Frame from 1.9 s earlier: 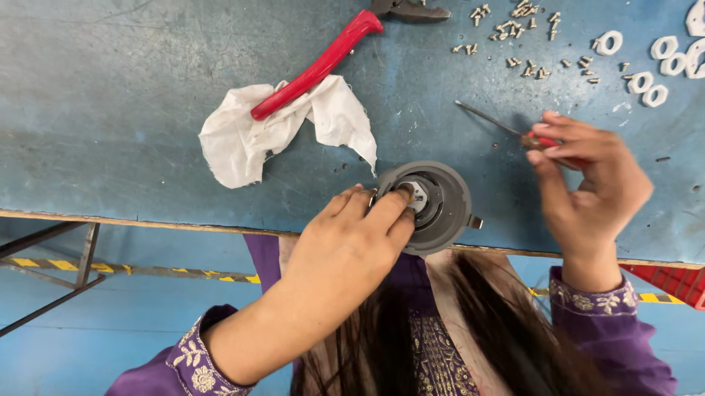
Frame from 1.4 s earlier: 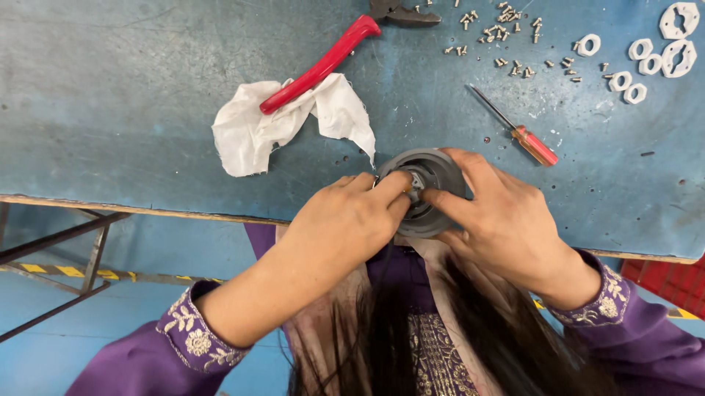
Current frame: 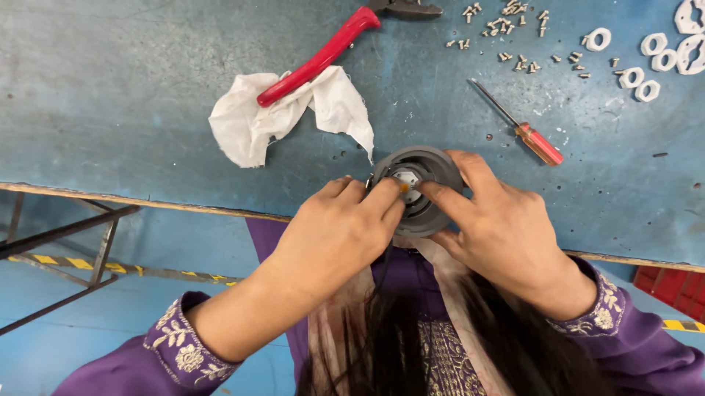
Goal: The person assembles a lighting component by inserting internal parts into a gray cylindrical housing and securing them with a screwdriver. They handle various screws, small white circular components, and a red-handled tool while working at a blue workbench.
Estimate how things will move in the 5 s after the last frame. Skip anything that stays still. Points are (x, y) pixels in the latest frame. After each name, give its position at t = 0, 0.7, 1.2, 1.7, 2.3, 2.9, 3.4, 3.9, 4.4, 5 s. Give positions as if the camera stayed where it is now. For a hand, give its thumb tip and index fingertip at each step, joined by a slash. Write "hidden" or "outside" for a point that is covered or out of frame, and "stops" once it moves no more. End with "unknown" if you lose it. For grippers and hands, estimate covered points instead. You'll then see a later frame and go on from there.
red-handled screwdriver: (519, 125) (519, 125) (519, 125) (550, 155) (455, 209) (447, 204) (449, 199) (457, 198) (443, 208) (456, 209)
gray cylindrical housing: (416, 190) (413, 198) (408, 195) (407, 193) (403, 196) (404, 193) (405, 193) (407, 193) (408, 195) (409, 201)
white LED holder with yellow center: (405, 185) (404, 188) (398, 186) (395, 184) (391, 187) (391, 185) (394, 185) (394, 185) (394, 187) (400, 192)
right hand: (432, 229)/(427, 186) (441, 240)/(418, 182) (456, 218)/(462, 162) (548, 178)/(580, 160) (476, 238)/(499, 197) (469, 237)/(487, 192) (445, 206)/(488, 179) (456, 198)/(497, 179) (437, 217)/(471, 202) (451, 214)/(486, 202)

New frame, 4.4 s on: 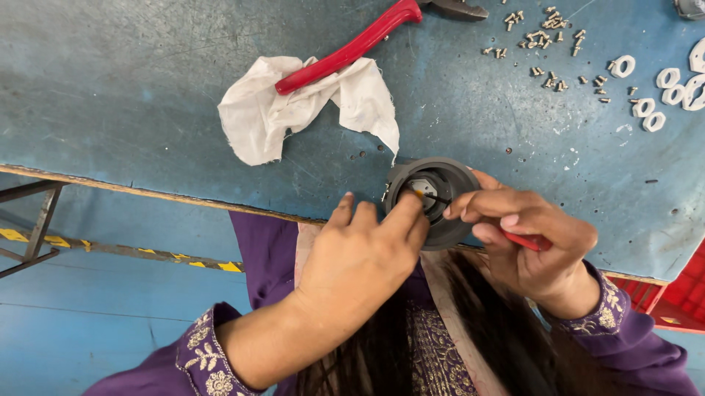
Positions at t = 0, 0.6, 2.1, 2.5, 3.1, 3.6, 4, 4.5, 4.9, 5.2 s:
red-handled screwdriver: (491, 222) (495, 224) (540, 226) (496, 215) (618, 189) (513, 133) stops
right hand: (481, 230)/(523, 218) (489, 227)/(532, 218) (572, 234)/(606, 210) (505, 228)/(546, 206) (611, 194)/(642, 177) (444, 256)/(456, 203) (460, 244)/(444, 195) (455, 241)/(440, 189) (461, 242)/(441, 192) (486, 234)/(504, 211)

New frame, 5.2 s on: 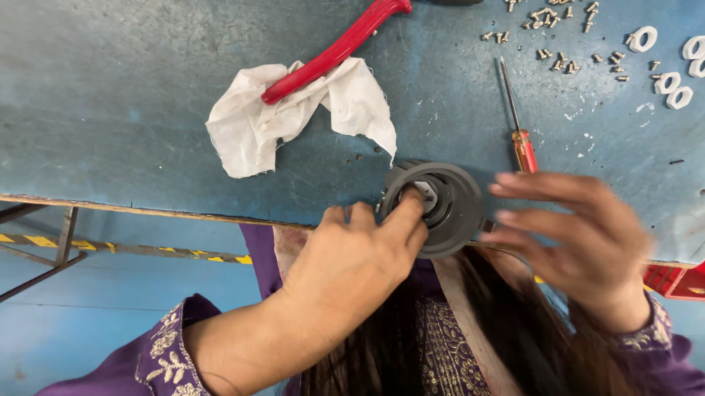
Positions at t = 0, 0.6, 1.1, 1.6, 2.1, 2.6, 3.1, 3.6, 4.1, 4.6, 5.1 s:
red-handled screwdriver: (518, 126) (518, 126) (518, 126) (518, 126) (518, 126) (518, 126) (533, 135) (592, 248) (624, 189) (525, 251) (488, 241)
left hand: (391, 245)/(397, 226) (393, 246)/(406, 221) (396, 244)/(406, 222) (394, 235)/(398, 217) (399, 239)/(406, 229) (403, 256)/(416, 228) (403, 256)/(416, 220) (400, 255)/(409, 218) (399, 262)/(410, 226) stops
right hand: (489, 242)/(506, 218) (534, 165)/(545, 179) (453, 247)/(445, 213) (463, 237)/(446, 221) (470, 247)/(447, 215) (473, 259)/(454, 232) (520, 190)/(547, 162) (658, 281)/(660, 226) (631, 188)/(640, 174) (541, 257)/(588, 258) (489, 248)/(525, 246)

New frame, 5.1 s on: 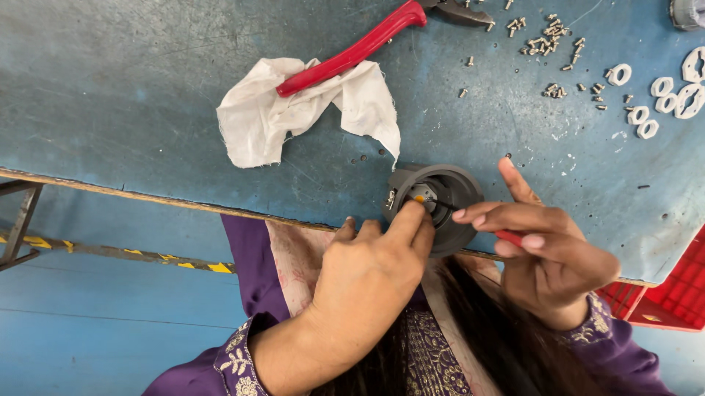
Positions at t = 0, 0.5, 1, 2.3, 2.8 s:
red-handled screwdriver: (498, 230) (500, 216) (502, 227) (513, 238) (511, 222)
right hand: (502, 236)/(537, 232) (497, 213)/(519, 209) (476, 233)/(532, 227) (485, 227)/(522, 231) (479, 219)/(540, 211)

